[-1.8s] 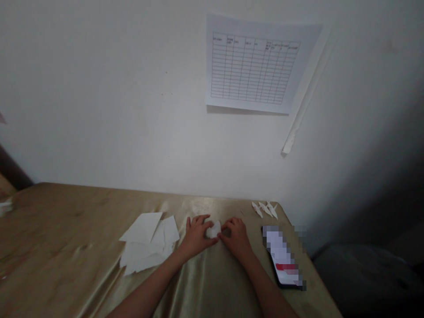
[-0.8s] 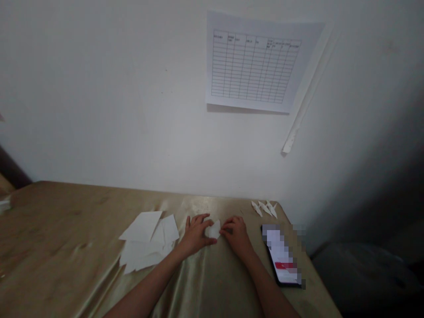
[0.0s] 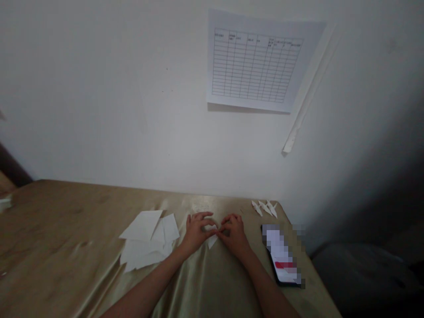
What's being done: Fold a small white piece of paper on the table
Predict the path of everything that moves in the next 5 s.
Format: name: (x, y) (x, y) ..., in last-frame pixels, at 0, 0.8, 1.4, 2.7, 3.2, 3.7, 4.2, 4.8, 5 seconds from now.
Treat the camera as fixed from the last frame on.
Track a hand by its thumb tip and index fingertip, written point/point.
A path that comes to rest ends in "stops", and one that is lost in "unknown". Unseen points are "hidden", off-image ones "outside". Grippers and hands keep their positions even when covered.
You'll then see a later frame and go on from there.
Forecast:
small folded white origami paper: (213, 237) (213, 235) (214, 233) (217, 231) (215, 233) (215, 232) (215, 232) (215, 228) (215, 227)
left hand: (215, 230)/(216, 227) (213, 224)/(215, 226) (211, 220)/(215, 218) (212, 231)/(213, 228) (212, 232)/(210, 231) (212, 232)/(210, 232) (212, 232)/(210, 232) (210, 228)/(210, 230) (211, 226)/(211, 227)
right hand: (218, 232)/(217, 234) (219, 231)/(217, 230) (221, 230)/(219, 231) (222, 230)/(221, 229) (221, 232)/(219, 231) (213, 237)/(219, 230) (213, 244)/(219, 230) (217, 238)/(217, 231) (219, 236)/(217, 230)

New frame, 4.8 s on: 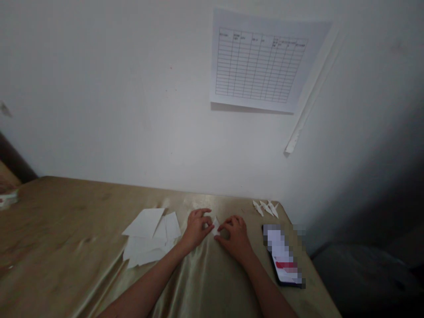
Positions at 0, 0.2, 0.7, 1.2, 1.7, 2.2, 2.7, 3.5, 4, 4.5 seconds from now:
left hand: (211, 227)/(211, 229) (212, 225)/(212, 226) (212, 221)/(212, 223) (211, 217)/(213, 219) (210, 216)/(212, 216) (213, 235)/(220, 227) (212, 236)/(217, 226) (211, 231)/(211, 214) (211, 229)/(217, 220) (210, 229)/(213, 224)

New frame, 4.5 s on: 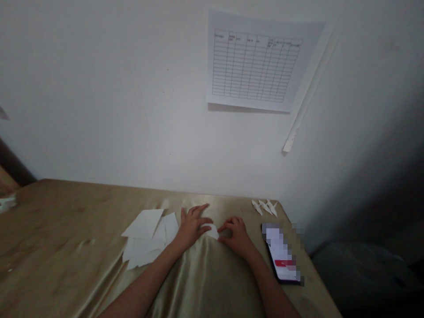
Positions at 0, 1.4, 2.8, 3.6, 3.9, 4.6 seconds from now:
small folded white origami paper: (213, 231) (217, 223) (217, 228) stops
left hand: (210, 229)/(213, 224) (210, 226)/(213, 220) (214, 229)/(212, 229) (213, 233)/(215, 228) (212, 235)/(216, 228) (214, 238)/(215, 230)
right hand: (220, 240)/(218, 232) (226, 229)/(220, 227) (224, 231)/(217, 226) (224, 230)/(220, 230) (225, 232)/(218, 233) (224, 234)/(219, 236)

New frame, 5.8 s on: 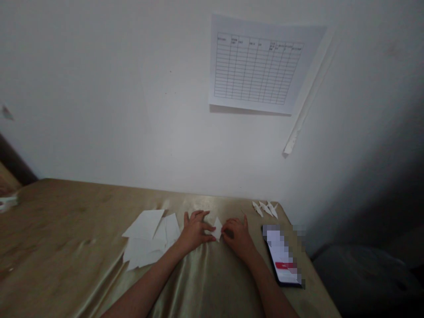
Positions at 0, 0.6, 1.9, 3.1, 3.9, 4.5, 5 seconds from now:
left hand: (214, 242)/(215, 230) (215, 239)/(215, 231) (212, 233)/(213, 232) (214, 228)/(216, 227) (213, 230)/(216, 225) (215, 229)/(217, 225) (214, 230)/(217, 221)
right hand: (225, 233)/(221, 234) (225, 233)/(221, 233) (223, 234)/(219, 225) (221, 228)/(222, 228) (224, 228)/(223, 224) stops

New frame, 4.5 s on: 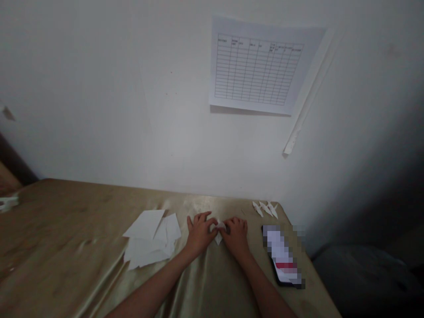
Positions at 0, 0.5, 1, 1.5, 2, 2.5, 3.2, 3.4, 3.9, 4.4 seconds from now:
left hand: (215, 230)/(217, 225) (214, 230)/(217, 221) (213, 229)/(217, 223) (213, 233)/(218, 225) (218, 242)/(217, 224) (218, 243)/(218, 224) (218, 243)/(218, 224) (218, 244)/(218, 225) (219, 230)/(219, 226) (216, 222)/(217, 223)

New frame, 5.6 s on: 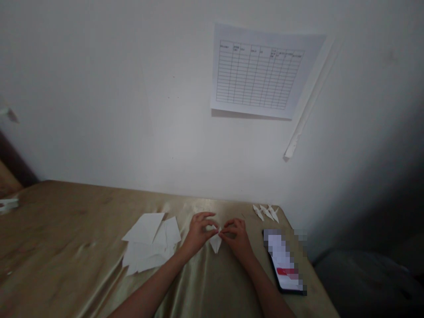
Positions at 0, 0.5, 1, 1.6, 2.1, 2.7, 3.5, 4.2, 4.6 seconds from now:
small folded white origami paper: (216, 241) (217, 238) (218, 239) (216, 236) (215, 238) (215, 240) (220, 234) stops
right hand: (220, 234)/(219, 233) (221, 231)/(220, 231) (222, 231)/(221, 231) (223, 231)/(222, 231) (221, 231)/(221, 232) (220, 233)/(220, 233) (228, 229)/(225, 229) (226, 232)/(224, 232) (225, 234)/(223, 233)

